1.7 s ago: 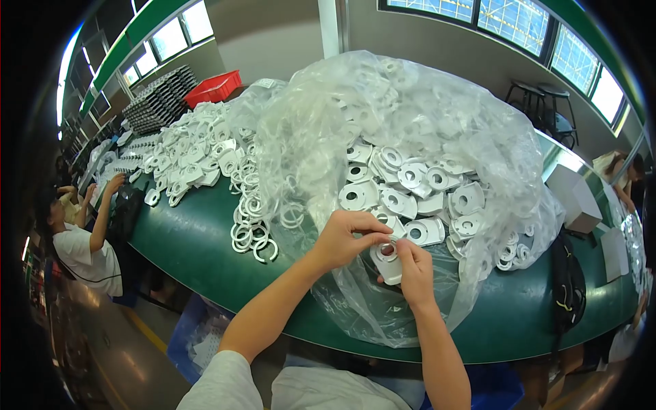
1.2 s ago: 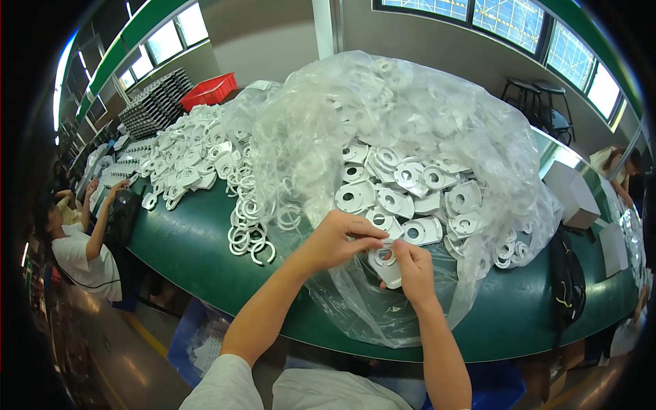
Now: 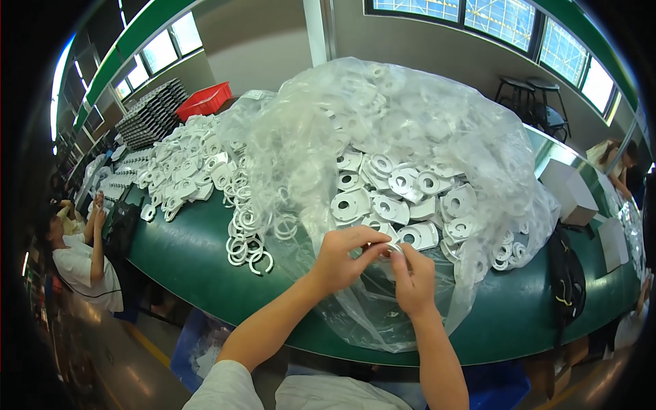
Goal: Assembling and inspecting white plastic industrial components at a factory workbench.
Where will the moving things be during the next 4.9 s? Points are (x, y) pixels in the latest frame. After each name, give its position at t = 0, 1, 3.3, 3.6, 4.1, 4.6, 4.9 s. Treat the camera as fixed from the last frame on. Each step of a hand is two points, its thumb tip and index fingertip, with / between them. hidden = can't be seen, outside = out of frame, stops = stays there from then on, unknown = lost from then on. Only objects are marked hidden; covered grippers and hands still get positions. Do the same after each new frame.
white plastic plate with round hole: (393, 256) (396, 251) (402, 248) (386, 244) (392, 252) stops
white plastic split ring: (393, 248) (395, 240) hidden (383, 232) (334, 253) (251, 265) (250, 262)
left hand: (381, 248)/(385, 240) (384, 254)/(394, 229) (441, 223)/(438, 221) (377, 226)/(372, 222) (339, 256)/(339, 246) (252, 268)/(251, 262) (249, 259)/(244, 255)
right hand: (395, 256)/(393, 256) (398, 256)/(393, 242) (380, 243)/(396, 223) (382, 248)/(385, 231) (396, 246)/(387, 239) stops

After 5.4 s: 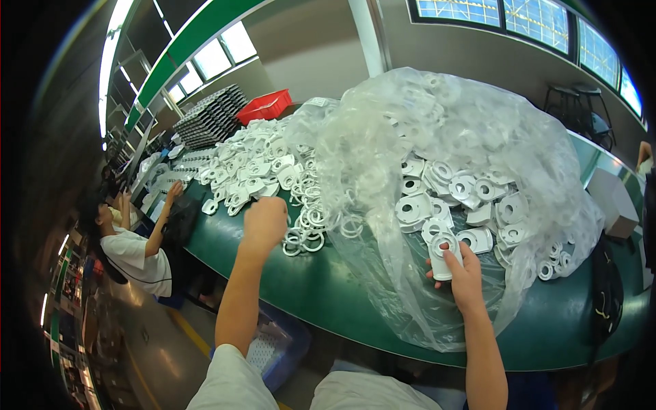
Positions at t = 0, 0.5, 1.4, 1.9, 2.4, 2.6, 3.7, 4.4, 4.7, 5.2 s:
white plastic split ring: hidden hidden (424, 221) (445, 237) (453, 237) (450, 239) (447, 240) (447, 241) (446, 244) (443, 255)
left hand: (281, 218)/(282, 216) (360, 200)/(358, 200) (426, 222)/(429, 213) (432, 231)/(435, 218) (439, 240)/(442, 227) (437, 240)/(440, 227) (434, 235)/(437, 234) (441, 239)/(446, 232) (440, 241)/(445, 235) (443, 247)/(443, 239)
right hand: (447, 251)/(440, 246) (449, 247)/(442, 242) (456, 243)/(443, 243) (462, 242)/(444, 241) (459, 245)/(448, 237) (452, 247)/(446, 236) (448, 251)/(443, 238) (455, 245)/(443, 241) (453, 247)/(440, 249) (458, 244)/(444, 257)

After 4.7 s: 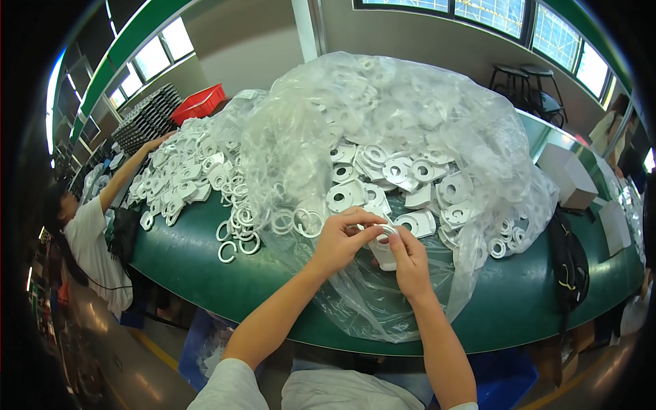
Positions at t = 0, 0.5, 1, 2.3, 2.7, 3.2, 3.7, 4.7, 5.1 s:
white plastic plate with round hole: (385, 250) (386, 255) (322, 242) hidden hidden hidden hidden hidden hidden
white plastic plate with round hole: (375, 222) (375, 222) (375, 222) (375, 222) (375, 222) (392, 228) (375, 245) (383, 239) (377, 238)
white plastic split ring: (384, 232) (384, 243) (314, 227) hidden hidden hidden hidden hidden hidden
left hand: (378, 229)/(382, 223) (382, 235)/(381, 227) (297, 226)/(301, 218) (485, 252)/(486, 246) (350, 201)/(348, 192) (350, 219)/(345, 199) (372, 248)/(375, 222) (296, 215)/(302, 203) (261, 194)/(264, 183)
right hand: (393, 234)/(379, 237) (399, 230)/(385, 245) (410, 229)/(388, 240) (362, 242)/(359, 247) (383, 240)/(389, 227) (385, 233)/(393, 211) (387, 233)/(371, 223) (384, 232)/(376, 226) (376, 233)/(370, 228)

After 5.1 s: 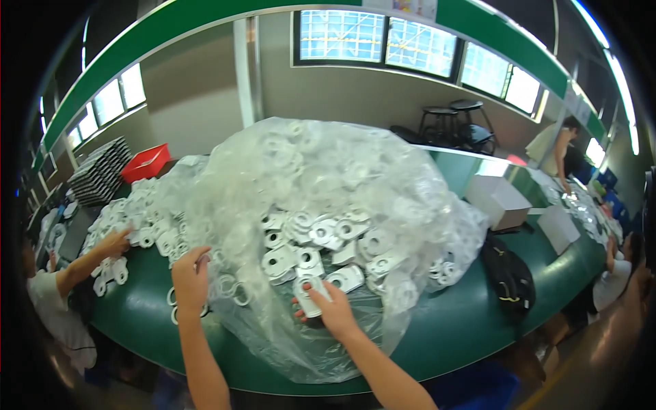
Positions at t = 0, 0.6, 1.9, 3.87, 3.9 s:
white plastic split ring: (256, 283) (276, 276) (306, 282) stops
left hand: (204, 261)/(206, 250) (273, 281)/(273, 274) (296, 285)/(294, 279) (296, 286)/(300, 281) (296, 285)/(300, 278)

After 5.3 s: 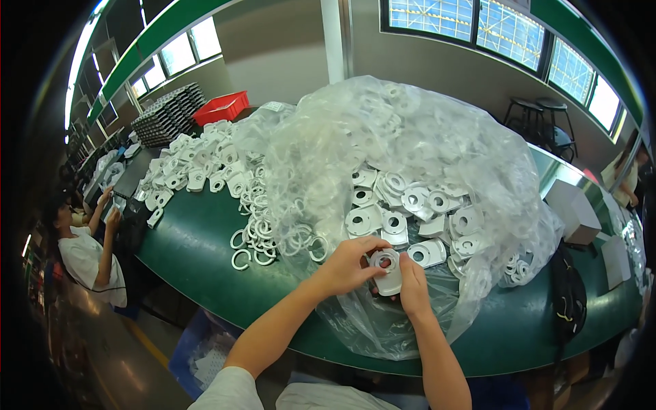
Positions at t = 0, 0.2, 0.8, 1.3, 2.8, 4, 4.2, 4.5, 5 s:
white plastic plate with round hole: (386, 273) (380, 271) (224, 241) hidden hidden hidden hidden hidden hidden
white plastic plate with round hole: hidden hidden hidden hidden (384, 251) (393, 260) (392, 259) (388, 261) (385, 263)
white plastic split ring: (384, 261) (378, 261) (218, 233) hidden hidden hidden hidden hidden hidden
white plastic split ring: (320, 248) (320, 248) (320, 248) (320, 248) hidden (312, 244) (320, 238) (348, 227) (368, 239)
left hand: (383, 261)/(389, 251) (372, 254)/(380, 246) (209, 223)/(210, 222) (314, 226)/(320, 219) (487, 247)/(495, 240) (315, 256)/(313, 250) (318, 236)/(324, 233) (345, 234)/(354, 236) (363, 228)/(369, 225)
right hand: (406, 253)/(383, 263) (388, 258)/(375, 260) (375, 274)/(369, 270) (378, 275)/(371, 272) (383, 256)/(386, 244) (397, 256)/(394, 247) (396, 255)/(393, 245) (399, 252)/(390, 247) (393, 261)/(386, 248)

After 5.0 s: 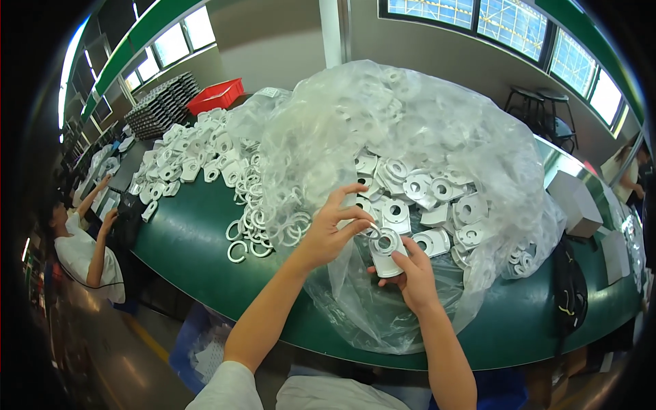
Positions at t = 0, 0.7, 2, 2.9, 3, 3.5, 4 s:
white plastic plate with round hole: (387, 253) (377, 263) (388, 253) stops
white plastic split ring: (370, 229) (369, 252) (385, 242) stops
left hand: (365, 218)/(371, 214) (378, 244)/(376, 237) (378, 233)/(381, 226) (378, 235)/(384, 224) stops
right hand: (396, 252)/(388, 238) (383, 274)/(375, 243) (390, 256)/(390, 237) (394, 253)/(393, 237) (394, 253)/(393, 236) (393, 254)/(394, 235) (400, 250)/(391, 235)

